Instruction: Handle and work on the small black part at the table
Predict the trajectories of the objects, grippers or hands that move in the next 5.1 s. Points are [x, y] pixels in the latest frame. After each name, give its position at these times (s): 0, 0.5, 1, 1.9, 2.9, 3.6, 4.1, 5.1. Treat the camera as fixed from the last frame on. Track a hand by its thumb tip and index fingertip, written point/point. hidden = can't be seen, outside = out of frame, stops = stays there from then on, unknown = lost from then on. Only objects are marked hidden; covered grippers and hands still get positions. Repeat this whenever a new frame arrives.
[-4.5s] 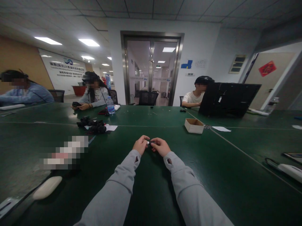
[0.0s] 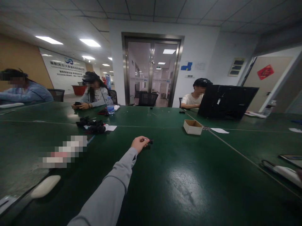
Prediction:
left hand: [150, 140]/[149, 140] [153, 143]/[152, 139] [151, 140]/[150, 141] [148, 136]/[146, 147] [147, 137]/[145, 147] [145, 136]/[145, 145] [147, 138]/[146, 144] [148, 139]/[147, 143]

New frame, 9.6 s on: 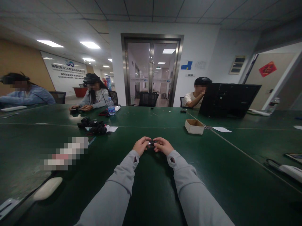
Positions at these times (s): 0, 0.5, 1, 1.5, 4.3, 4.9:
small black part with metal tip: [151, 143] [152, 143] [152, 143] [151, 142] [170, 147] [159, 144]
right hand: [153, 145]/[154, 141] [152, 145]/[154, 141] [152, 144]/[154, 141] [153, 144]/[154, 141] [169, 150]/[167, 149] [157, 146]/[157, 144]

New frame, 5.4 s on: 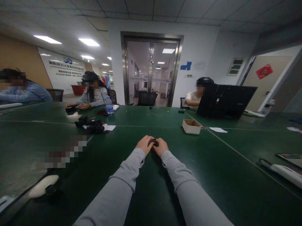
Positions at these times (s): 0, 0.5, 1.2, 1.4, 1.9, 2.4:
left hand: [153, 144]/[155, 141] [151, 141]/[151, 140] [149, 141]/[149, 140] [149, 140]/[149, 140] [149, 139]/[148, 142] [148, 137]/[147, 144]
right hand: [154, 145]/[153, 144] [152, 144]/[150, 141] [153, 141]/[154, 137] stops

